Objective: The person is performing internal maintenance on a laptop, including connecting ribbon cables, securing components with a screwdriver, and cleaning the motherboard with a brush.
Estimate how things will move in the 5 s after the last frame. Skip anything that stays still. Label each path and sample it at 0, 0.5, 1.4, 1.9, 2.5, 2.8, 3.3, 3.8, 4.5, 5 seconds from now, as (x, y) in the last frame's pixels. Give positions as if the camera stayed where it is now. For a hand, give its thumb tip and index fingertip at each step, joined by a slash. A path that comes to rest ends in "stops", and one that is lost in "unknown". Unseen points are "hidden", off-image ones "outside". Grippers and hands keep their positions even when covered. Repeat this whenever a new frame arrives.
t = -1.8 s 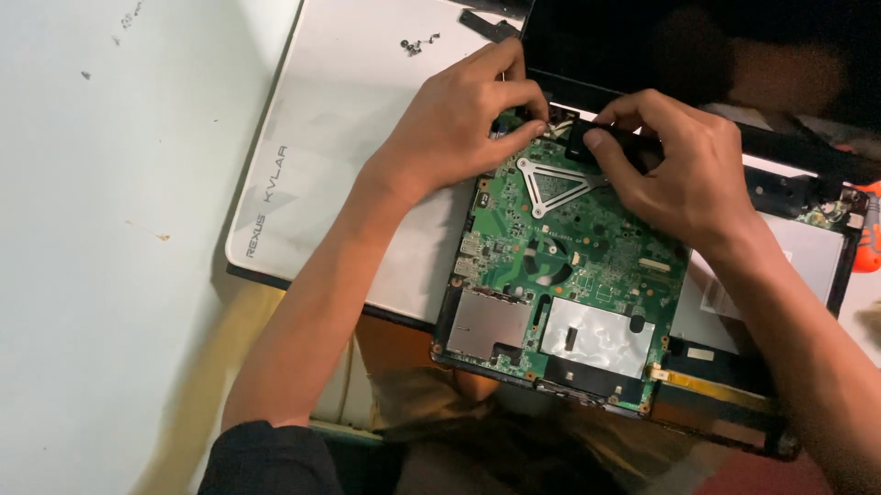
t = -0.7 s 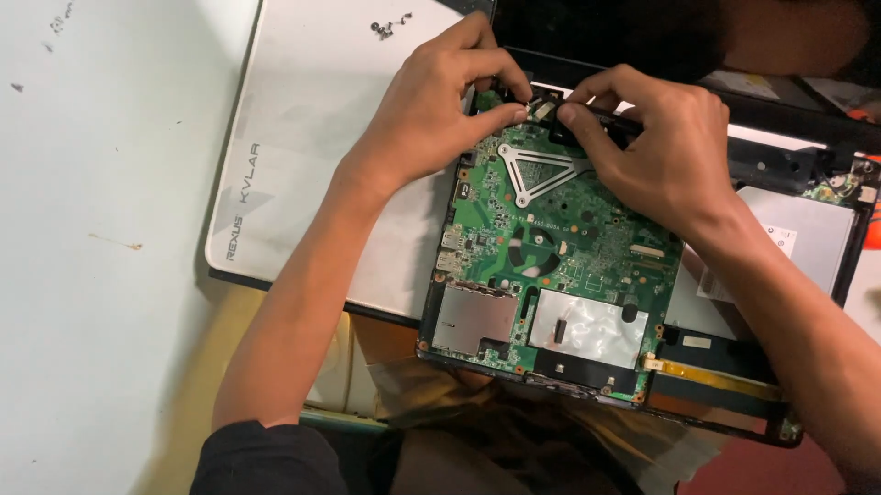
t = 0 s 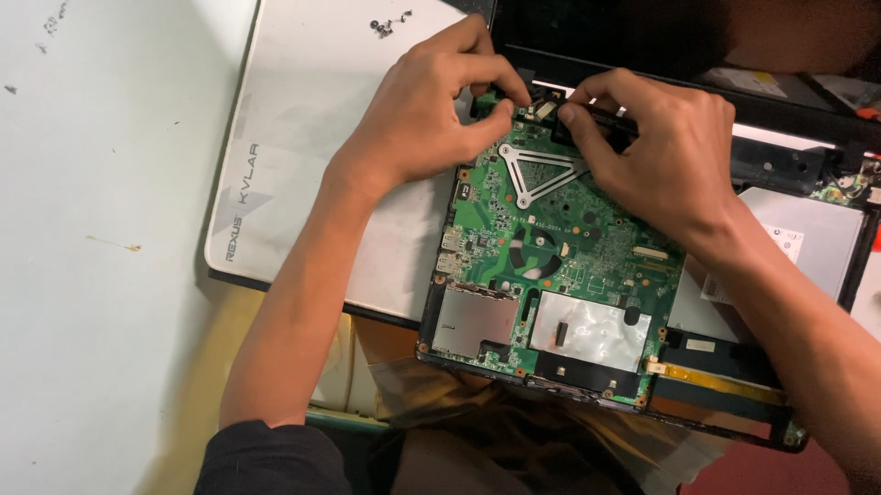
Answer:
black curved tweezers: (607, 118) (608, 120) (614, 112) (621, 110) (598, 109) (597, 112) stops
thin black cable with white connector: (537, 104) (538, 107) (540, 103) (545, 102) (510, 80) (516, 92) stops
left hand: (508, 112)/(518, 107) (506, 121)/(518, 117) (515, 130)/(518, 115) (523, 121)/(521, 116) (475, 87)/(479, 75) (489, 102)/(484, 95) (494, 112)/(489, 102) (489, 116)/(486, 99) (487, 117)/(489, 97) (496, 110)/(492, 100)
right hand: (576, 107)/(585, 100) (579, 111)/(584, 98) (582, 102)/(590, 86) (587, 100)/(596, 87) (562, 100)/(574, 87) (562, 104)/(569, 90) (550, 101)/(550, 87) (550, 90)/(548, 86) (547, 97)/(545, 87) (551, 94)/(552, 88)

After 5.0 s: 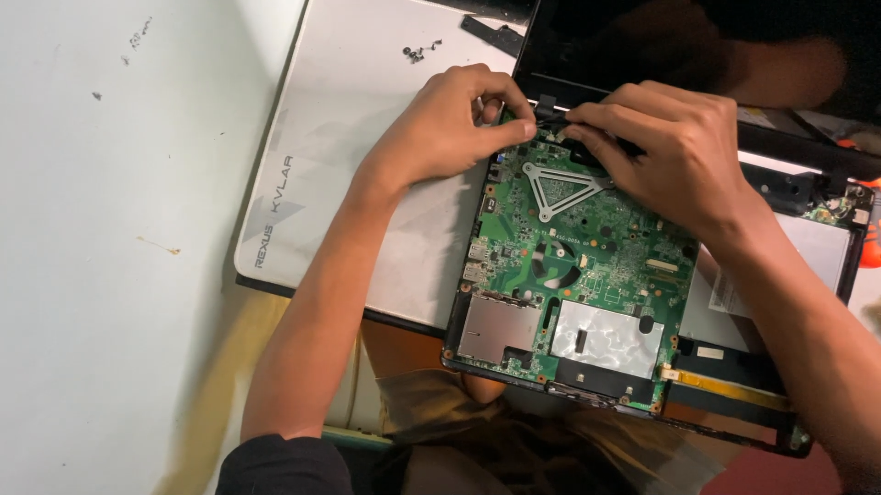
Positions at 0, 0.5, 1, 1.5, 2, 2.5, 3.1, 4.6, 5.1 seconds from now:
black curved tweezers: (615, 140) (613, 137) (613, 140) (611, 144) (614, 143) (611, 146) (620, 144) (629, 122) (621, 142)
right hand: (579, 123)/(580, 118) (574, 124)/(576, 113) (575, 126)/(576, 118) (574, 131)/(572, 120) (575, 128)/(571, 120) (578, 128)/(571, 121) (586, 131)/(579, 124) (604, 112)/(603, 100) (588, 129)/(585, 115)

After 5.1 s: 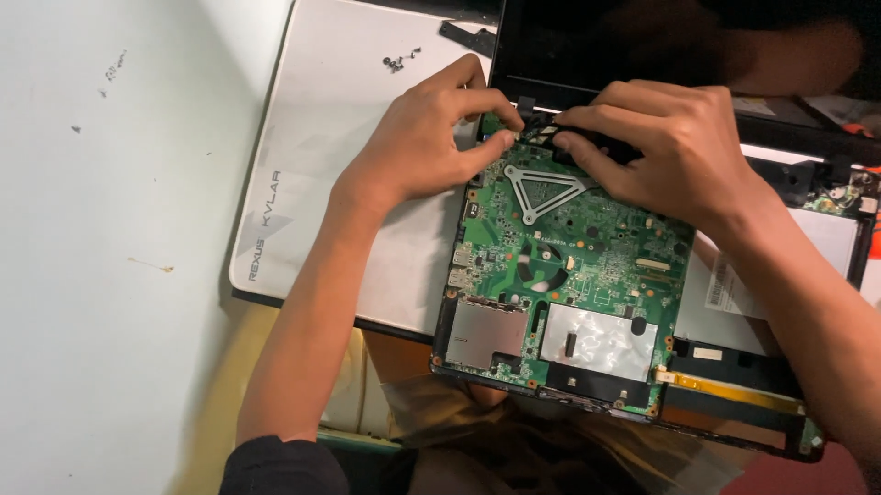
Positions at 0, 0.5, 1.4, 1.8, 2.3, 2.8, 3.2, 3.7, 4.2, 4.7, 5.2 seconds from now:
black curved tweezers: (603, 142) (594, 146) (600, 142) (598, 144) (612, 137) (582, 138) (586, 136) (601, 141) (596, 152) (595, 155) (587, 155)
right hand: (570, 130)/(565, 117) (562, 127)/(556, 120) (562, 129)/(559, 122) (560, 130)/(558, 121) (583, 121)/(577, 107) (581, 118)/(566, 114) (581, 115)/(570, 112) (576, 116)/(573, 109) (568, 137)/(560, 129) (563, 139)/(555, 131) (559, 140)/(550, 131)

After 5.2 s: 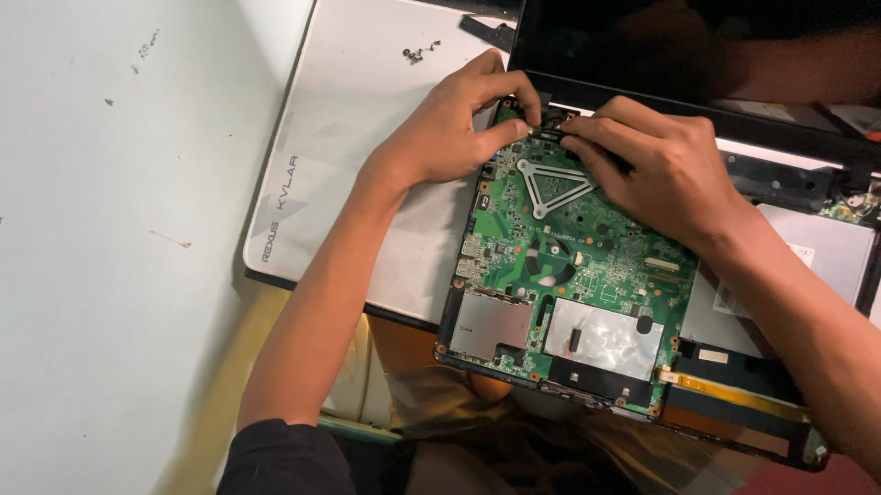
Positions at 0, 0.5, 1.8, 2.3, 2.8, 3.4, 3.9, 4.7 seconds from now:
black curved tweezers: (606, 153) (604, 150) (684, 74) (681, 79) (681, 83) outside outside outside
left hand: (521, 132)/(526, 126) (524, 132)/(527, 125) (550, 164)/(569, 129) (566, 163)/(565, 106) (585, 162)/(553, 130) (586, 202)/(566, 119) (603, 213)/(586, 127) (762, 470)/(784, 356)
right hand: (578, 137)/(570, 127) (576, 133)/(567, 125) (680, 75)/(694, 60) (672, 79)/(684, 63) (667, 84)/(676, 71) outside outside (857, 372)/outside

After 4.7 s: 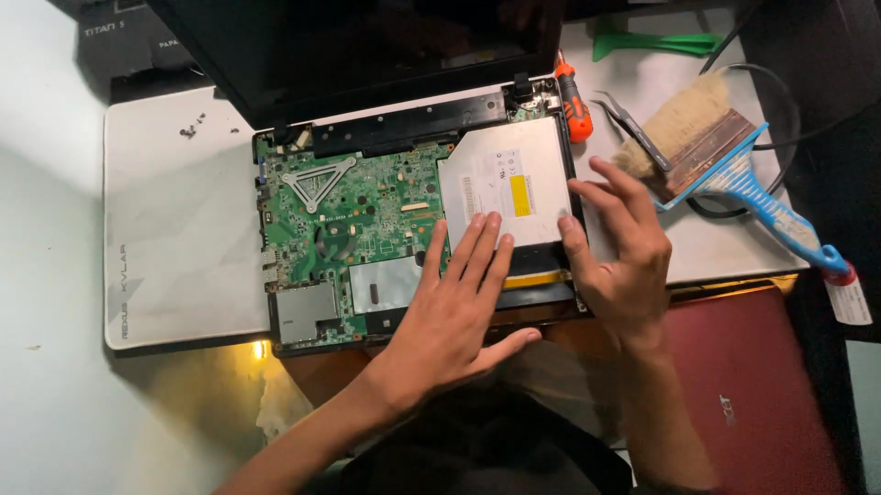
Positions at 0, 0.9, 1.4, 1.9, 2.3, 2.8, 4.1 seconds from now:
black keyboard top cover: (843, 144) outside (778, 260) (550, 288) (258, 305) (259, 248) (194, 166)
left hand: (540, 332)/(507, 235) (569, 344)/(590, 284) (564, 329)/(584, 273) (256, 369)/(276, 237) (203, 268)/(213, 202) (264, 262)/(239, 206) (289, 173)/(249, 139)
right hand: (561, 221)/(573, 186) outside unknown

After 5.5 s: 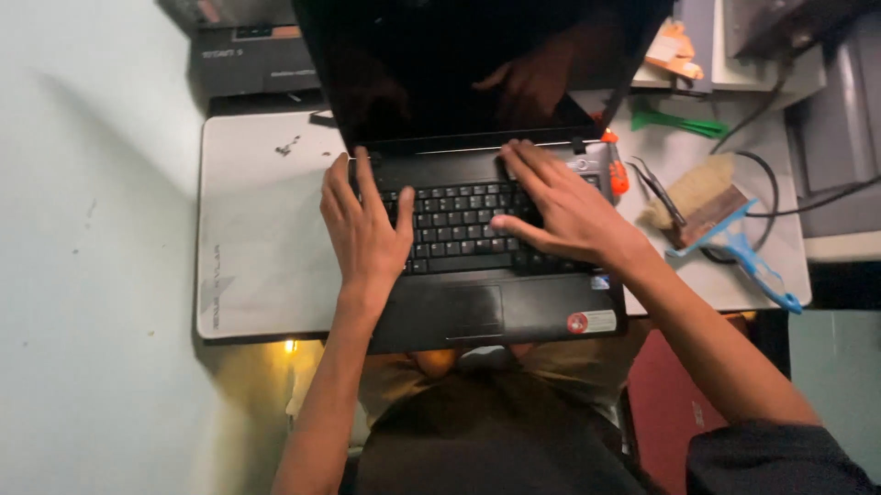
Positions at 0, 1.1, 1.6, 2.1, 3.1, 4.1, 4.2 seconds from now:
black keyboard top cover: (489, 247) (495, 257) (493, 264) (491, 256) (501, 249) (524, 266) (524, 266)
black laptop with glossy screen: (479, 80) (479, 80) (479, 80) (479, 80) (479, 80) (495, 120) (505, 152)
left hand: (411, 191)/(374, 157) (445, 228)/(415, 174) (447, 358)/(473, 328) (448, 333)/(443, 267) (430, 223)/(378, 173) (383, 229)/(389, 198) (377, 235)/(374, 197)
right hand: (496, 228)/(501, 157) (570, 338)/(556, 274) (581, 328)/(554, 302) (572, 337)/(560, 290) (551, 213)/(586, 154) (633, 65)/(656, 74) (635, 136)/(661, 141)

